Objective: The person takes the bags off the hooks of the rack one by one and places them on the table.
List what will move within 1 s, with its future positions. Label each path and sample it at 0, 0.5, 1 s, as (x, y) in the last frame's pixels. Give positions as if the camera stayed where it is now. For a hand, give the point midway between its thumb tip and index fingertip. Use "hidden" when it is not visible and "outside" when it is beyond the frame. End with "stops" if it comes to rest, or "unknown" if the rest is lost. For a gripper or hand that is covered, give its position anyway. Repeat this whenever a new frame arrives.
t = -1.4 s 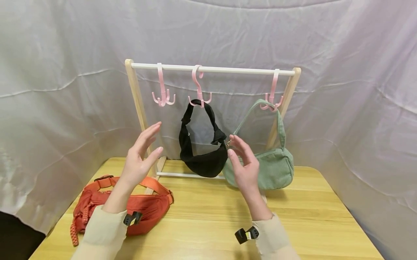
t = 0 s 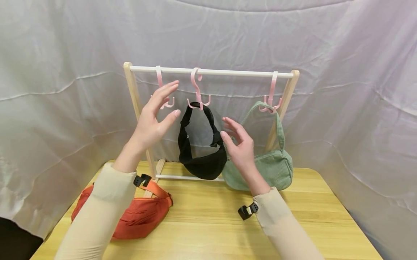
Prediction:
left hand: (179, 99) (187, 82) (198, 72)
right hand: (225, 126) (217, 122) (212, 119)

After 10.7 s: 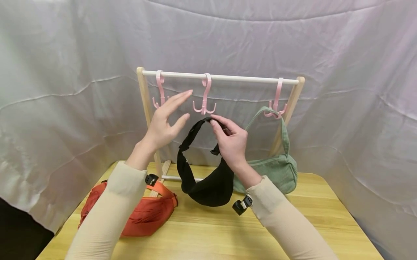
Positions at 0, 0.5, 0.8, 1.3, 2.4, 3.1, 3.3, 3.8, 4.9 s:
black crescent shoulder bag: (211, 191) (212, 193) (215, 195) (218, 196) (222, 199) (224, 200) (224, 200) (220, 198) (217, 198)
left hand: (190, 105) (191, 136) (191, 147) (194, 158) (194, 162) (197, 161) (197, 160) (199, 156) (193, 151)
right hand: (213, 119) (215, 124) (218, 127) (226, 130) (243, 143) (251, 151) (252, 154) (251, 161) (257, 174)

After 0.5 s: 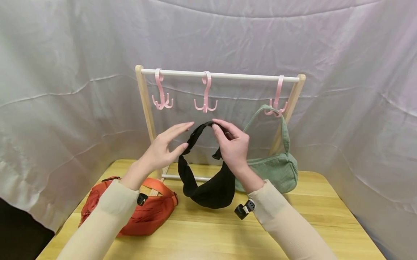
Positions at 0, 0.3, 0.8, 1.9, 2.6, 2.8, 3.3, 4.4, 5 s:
black crescent shoulder bag: (212, 193) (215, 194) (219, 196) (222, 198) (224, 199) (224, 199) (220, 197) (217, 197) (213, 199)
left hand: (191, 135) (191, 146) (194, 158) (194, 161) (197, 160) (197, 159) (199, 155) (192, 150) (187, 148)
right hand: (215, 123) (218, 126) (226, 129) (243, 142) (252, 150) (253, 153) (252, 160) (257, 173) (256, 178)

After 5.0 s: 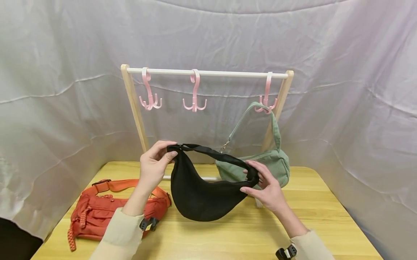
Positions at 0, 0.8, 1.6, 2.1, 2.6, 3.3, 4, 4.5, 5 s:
black crescent shoulder bag: (205, 199) (204, 202) (207, 210) (208, 213) (211, 214) (214, 219) (212, 225) stops
left hand: (177, 148) (171, 154) (172, 167) (172, 171) (176, 177) (178, 184) (178, 190) stops
right hand: (248, 176) (245, 180) (244, 189) (243, 188) (243, 187) (242, 191) (241, 196) stops

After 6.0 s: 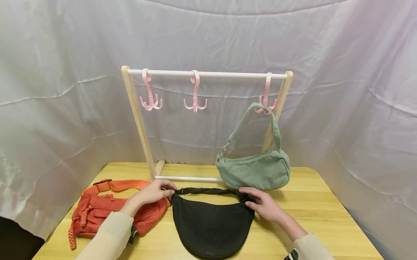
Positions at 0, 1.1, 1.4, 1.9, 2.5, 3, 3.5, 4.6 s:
left hand: (177, 191) (185, 172) (186, 165) (193, 159) (203, 151) (209, 146) (217, 141) unknown
right hand: (244, 196) (252, 188) (257, 182) (268, 173) (278, 161) (283, 145) (284, 130) unknown

